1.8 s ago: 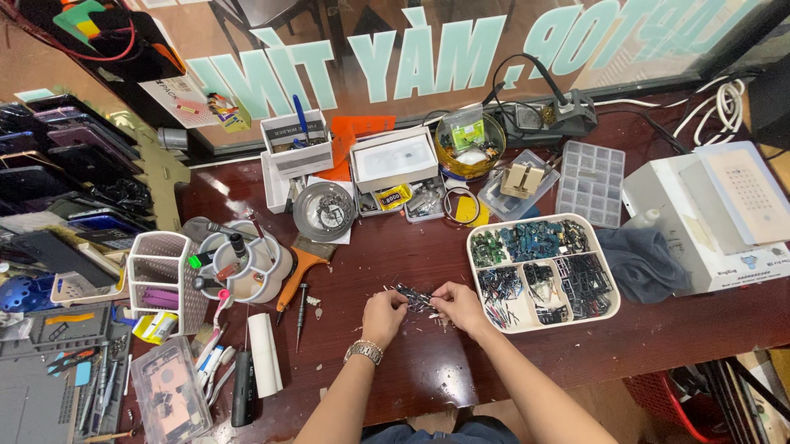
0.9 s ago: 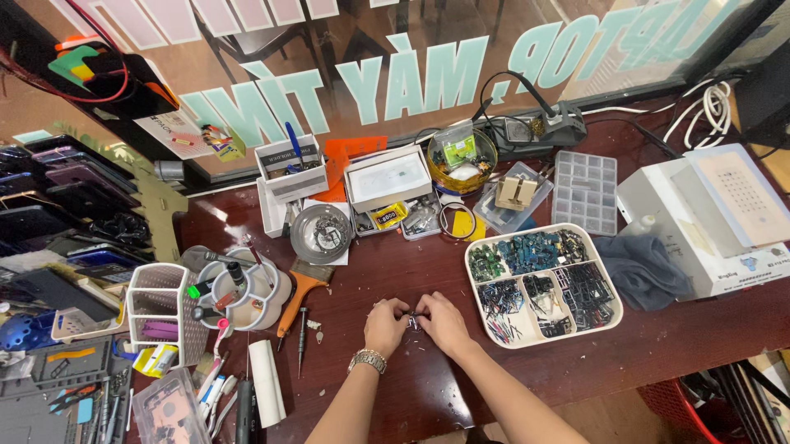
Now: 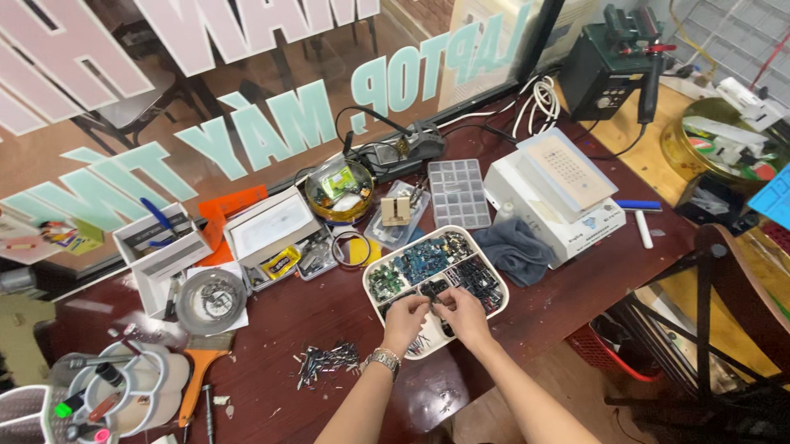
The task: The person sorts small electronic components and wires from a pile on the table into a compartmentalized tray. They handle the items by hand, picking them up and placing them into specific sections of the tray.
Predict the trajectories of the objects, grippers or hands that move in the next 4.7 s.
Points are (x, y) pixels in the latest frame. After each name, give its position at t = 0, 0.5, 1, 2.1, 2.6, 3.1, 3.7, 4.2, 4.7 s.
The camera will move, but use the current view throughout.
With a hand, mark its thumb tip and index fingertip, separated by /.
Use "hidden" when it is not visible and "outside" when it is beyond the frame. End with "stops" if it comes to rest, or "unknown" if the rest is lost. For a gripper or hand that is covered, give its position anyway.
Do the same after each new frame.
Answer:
pinch of small dark components: (433, 302) (478, 283) (408, 298) hidden hidden hidden hidden hidden hidden
pinch of small dark components: hidden hidden hidden hidden (321, 354) (347, 333) (396, 309) (458, 284) (410, 293)
left hand: (426, 306)/(427, 300) (467, 297)/(468, 283) (401, 305)/(404, 300) (309, 368)/(306, 366) (315, 354)/(320, 353) (336, 334)/(340, 330) (395, 313)/(393, 313) (454, 295)/(458, 288) (405, 294)/(407, 294)
right hand: (436, 306)/(441, 299) (482, 281)/(491, 272) (412, 301)/(414, 297) (327, 364)/(325, 354) (323, 353)/(320, 347) (358, 331)/(355, 324) (399, 311)/(398, 309) (469, 283)/(469, 278) (413, 290)/(414, 284)

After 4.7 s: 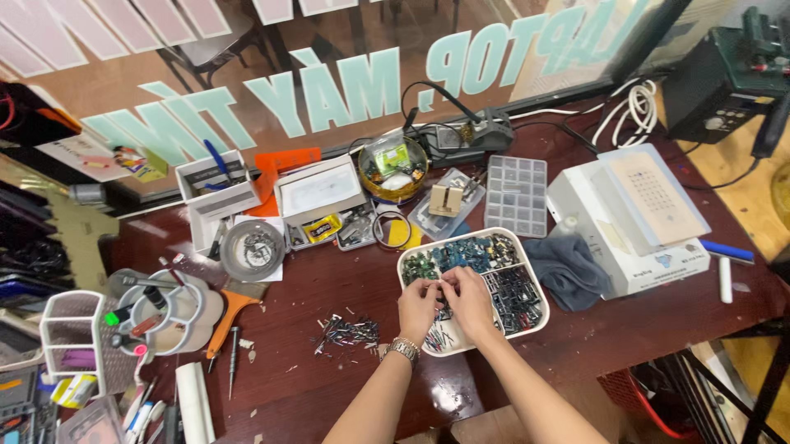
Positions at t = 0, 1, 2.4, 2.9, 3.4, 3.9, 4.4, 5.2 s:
pile of small components and wires: (348, 333) (348, 333) (348, 333) (348, 333) (333, 334) (321, 345) stops
pinch of small dark components: hidden hidden hidden hidden hidden (363, 318) (370, 314) (422, 299)
left hand: (434, 286)/(437, 286) (309, 285)/(301, 280) (401, 292)/(406, 289) (352, 322)/(354, 315) (341, 338)/(340, 329) (355, 314)/(362, 312) (366, 313)/(369, 308) (409, 296)/(414, 296)
right hand: (444, 284)/(446, 279) (351, 291)/(355, 286) (427, 294)/(428, 294) (376, 328)/(376, 323) (366, 335)/(367, 325) (370, 316)/(367, 312) (374, 316)/(374, 310) (435, 299)/(431, 291)

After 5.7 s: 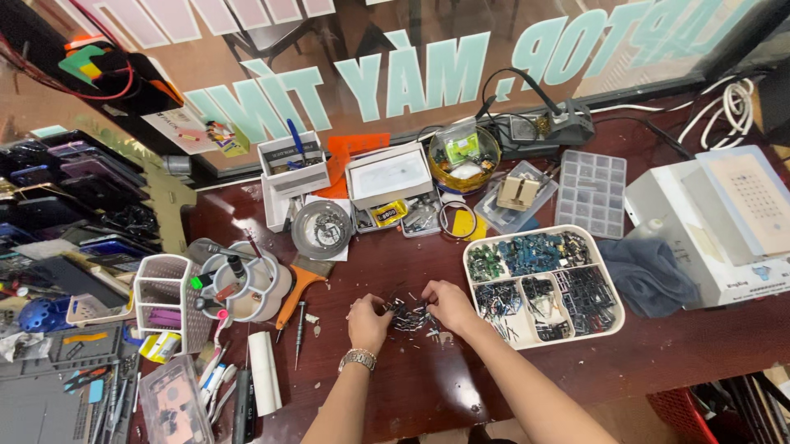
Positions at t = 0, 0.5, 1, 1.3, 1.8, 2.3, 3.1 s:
pile of small components and wires: (409, 317) (375, 312) (374, 311) (370, 313) (403, 322) stops
small bunch of dark wires: hidden hidden hidden hidden (403, 302) (410, 298) (486, 293)
left hand: (390, 312)/(380, 304) (379, 316)/(377, 311) (380, 323)/(379, 315) (379, 322)/(377, 315) (399, 300)/(401, 298) (398, 291)/(412, 287) (473, 261)/(480, 282)
right hand: (429, 308)/(428, 297) (398, 306)/(402, 296) (402, 326)/(401, 300) (405, 320)/(406, 309) (403, 306)/(403, 303) (418, 295)/(420, 295) (499, 279)/(490, 284)

